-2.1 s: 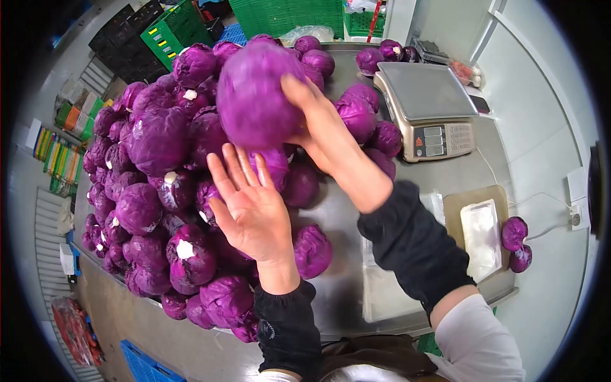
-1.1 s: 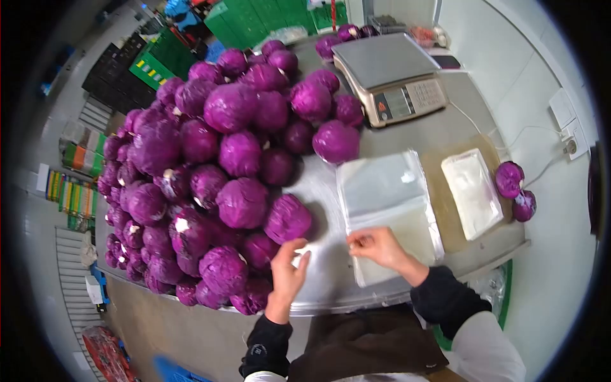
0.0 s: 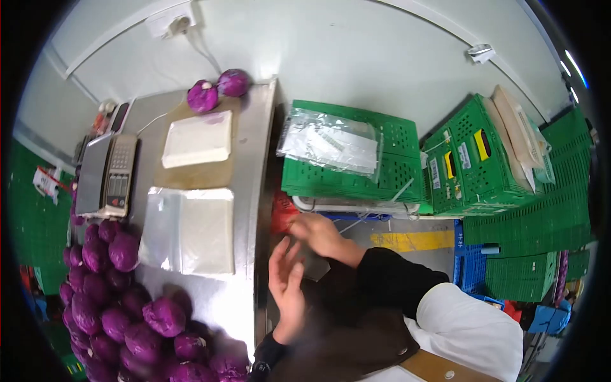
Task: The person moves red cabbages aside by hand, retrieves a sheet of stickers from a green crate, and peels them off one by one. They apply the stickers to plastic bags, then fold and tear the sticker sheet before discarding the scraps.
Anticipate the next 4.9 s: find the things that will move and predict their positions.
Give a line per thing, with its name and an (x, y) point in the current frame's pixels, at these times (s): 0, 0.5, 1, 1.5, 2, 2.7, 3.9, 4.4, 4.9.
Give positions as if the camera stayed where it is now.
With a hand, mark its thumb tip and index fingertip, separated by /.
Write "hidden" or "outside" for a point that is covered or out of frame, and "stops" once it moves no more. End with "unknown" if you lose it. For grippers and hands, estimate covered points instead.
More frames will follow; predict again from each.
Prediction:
white sheet of green stickers: hidden (329, 142) (339, 150) (336, 149) (354, 131) (201, 253) (176, 245) (209, 251) (221, 262)
clear pouch of label sheets: (330, 143) (330, 143) (329, 146) (328, 145) (318, 139) stops
left hand: (298, 264)/(285, 244) (325, 217)/(315, 207) (336, 171)/(320, 160) (335, 170)/(316, 160) (328, 152)/(328, 152) (193, 272)/(183, 247) (168, 254)/(169, 251) (219, 279)/(199, 264) (224, 284)/(217, 281)
right hand: (294, 228)/(291, 221) (372, 155)/(372, 155) (347, 154)/(344, 143) (352, 152)/(350, 149) (366, 141)/(361, 139) (198, 243)/(193, 230) (174, 230)/(159, 205) (198, 226)/(185, 221) (229, 236)/(224, 242)

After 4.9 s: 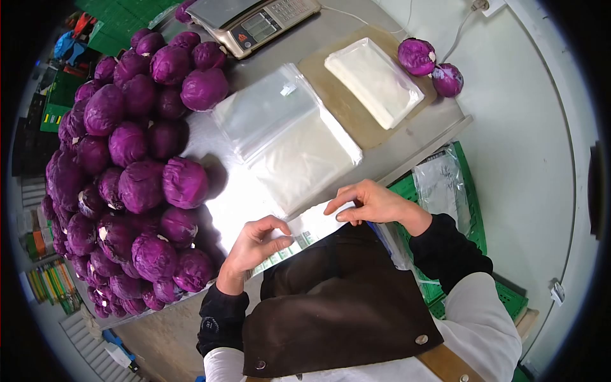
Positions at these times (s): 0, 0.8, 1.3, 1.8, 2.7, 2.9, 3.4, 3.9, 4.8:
white sheet of green stickers: (310, 227) (322, 218) (322, 217) (323, 229) (322, 241) (322, 246) (327, 234) (335, 244) (320, 234)
left hand: (292, 246)/(287, 236) (291, 227)/(287, 221) (299, 228)/(296, 216) (301, 237)/(298, 233) (312, 245)/(308, 238) (311, 247)/(308, 244) (304, 244)/(301, 239) (306, 247)/(304, 249) (285, 207)/(300, 236)
right hand: (344, 220)/(332, 216) (361, 203)/(358, 196) (350, 211)/(352, 202) (352, 223)/(358, 218) (336, 242)/(322, 222) (340, 248)/(315, 216) (351, 239)/(349, 227) (343, 229)/(338, 220) (323, 230)/(329, 221)

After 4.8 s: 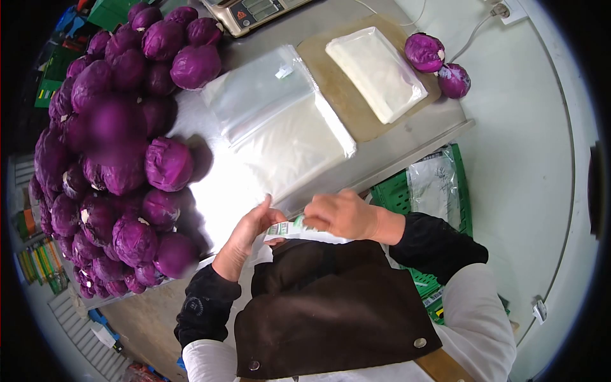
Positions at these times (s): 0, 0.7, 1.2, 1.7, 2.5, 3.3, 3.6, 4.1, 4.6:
white sheet of green stickers: (304, 230) (291, 212) (237, 149) (260, 169) (296, 210) (297, 203) (304, 205) (300, 205) (225, 175)
clear plastic bag: (294, 151) (288, 145) (266, 122) (256, 90) hidden hidden hidden hidden hidden
clear plastic bag: hidden hidden hidden hidden (287, 140) (287, 140) (287, 140) (291, 142) (269, 100)
left hand: (269, 198)/(283, 230) (271, 187)/(262, 177) (218, 159)/(220, 159) (216, 156)/(220, 155) (268, 184)/(264, 185) (272, 179)/(266, 155) (282, 180)/(278, 149) (274, 183)/(273, 147) (215, 142)/(217, 142)
right hand: (307, 227)/(315, 218) (324, 125)/(338, 126) (328, 119)/(334, 121) (355, 89)/(350, 95) (298, 113)/(307, 101) (334, 114)/(334, 107) (337, 127)/(337, 121) (340, 128)/(342, 122) (331, 124)/(334, 111)

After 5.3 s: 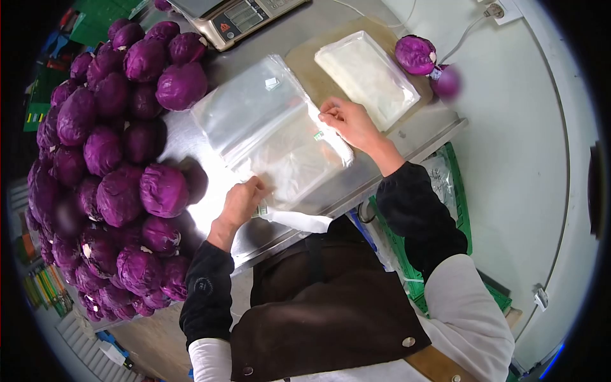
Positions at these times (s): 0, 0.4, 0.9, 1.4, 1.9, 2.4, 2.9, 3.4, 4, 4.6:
white sheet of green stickers: (294, 220) (278, 204) (313, 227) (285, 214) (283, 213) (286, 220) (286, 223) (284, 225) (297, 234) (292, 234)
clear plastic bag: (291, 162) (279, 151) (248, 109) stops
left hand: (265, 195)/(260, 190) (235, 177)/(238, 174) (273, 197)/(264, 182) (260, 221)/(256, 213) (257, 218)/(253, 207) (250, 215)/(254, 221) (265, 217)/(265, 213) (258, 219)/(259, 223) (259, 220)/(260, 227) (252, 217)/(255, 224)
right hand: (321, 120)/(324, 117) (352, 110)/(350, 111) (288, 221)/(294, 217) (315, 217)/(314, 206) (316, 214)/(316, 208) (316, 220)/(322, 217) (305, 230)/(296, 208) (296, 233)/(282, 204) (283, 211)/(279, 206) (285, 217)/(286, 211)

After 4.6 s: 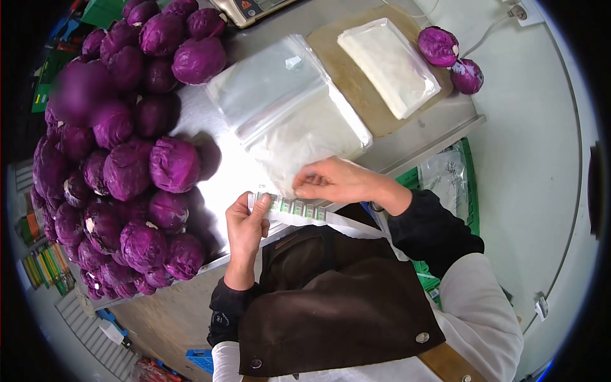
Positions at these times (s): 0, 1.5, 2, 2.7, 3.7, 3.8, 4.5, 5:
white sheet of green stickers: (307, 214) (303, 202) (309, 212) (295, 229) hidden hidden hidden hidden
clear plastic bag: (307, 134) (307, 134) (307, 134) (307, 134) (305, 142) (289, 115) (269, 79) hidden
row of small green stickers: hidden (293, 196) (296, 202) (319, 151) (358, 132) (364, 124) (358, 130) (355, 124)
left hand: (267, 193)/(269, 202) (278, 193)/(283, 198) (283, 197)/(287, 203) (246, 236)/(250, 236) (281, 166)/(278, 164) (250, 152)/(253, 152) (220, 149)/(224, 149) (224, 156)/(229, 156)
right hand: (301, 195)/(302, 189) (307, 208)/(296, 185) (288, 193)/(297, 187) (315, 135)/(318, 136) (355, 118)/(353, 127) (359, 109)/(357, 116) (342, 108)/(349, 110) (351, 104)/(355, 93)

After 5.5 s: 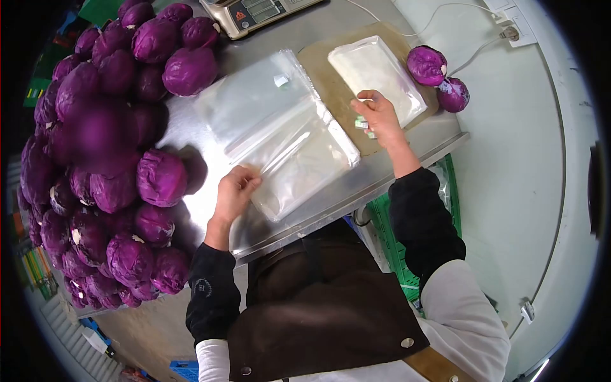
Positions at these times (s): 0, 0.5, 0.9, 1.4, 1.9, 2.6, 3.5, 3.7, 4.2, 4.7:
clear plastic bag: (294, 158) (292, 162) (293, 160) (294, 161) (293, 161) (246, 105) (257, 100) (257, 100) (257, 100) hidden
clear plastic bag: hidden hidden hidden hidden hidden (294, 158) (294, 158) (294, 158) (298, 158) (262, 100)
row of small green stickers: (364, 125) (339, 144) (335, 134) (343, 140) (336, 129) (367, 117) (337, 163) (354, 160) (368, 147) hidden
left hand: (259, 184)/(258, 180) (270, 188)/(267, 186) (271, 186)/(266, 185) (271, 187)/(267, 184) (271, 188)/(266, 186) (175, 151)/(177, 146) (312, 159)/(317, 142) (314, 162)/(315, 145) (274, 172)/(272, 168) (267, 177)/(262, 170)
right hand: (352, 103)/(358, 99) (310, 120)/(315, 122) (322, 112)/(330, 110) (324, 111)/(326, 123) (350, 97)/(339, 114) (384, 90)/(366, 101) (333, 125)/(331, 130) (358, 113)/(347, 123) (377, 97)/(361, 104) (336, 93)/(324, 96)

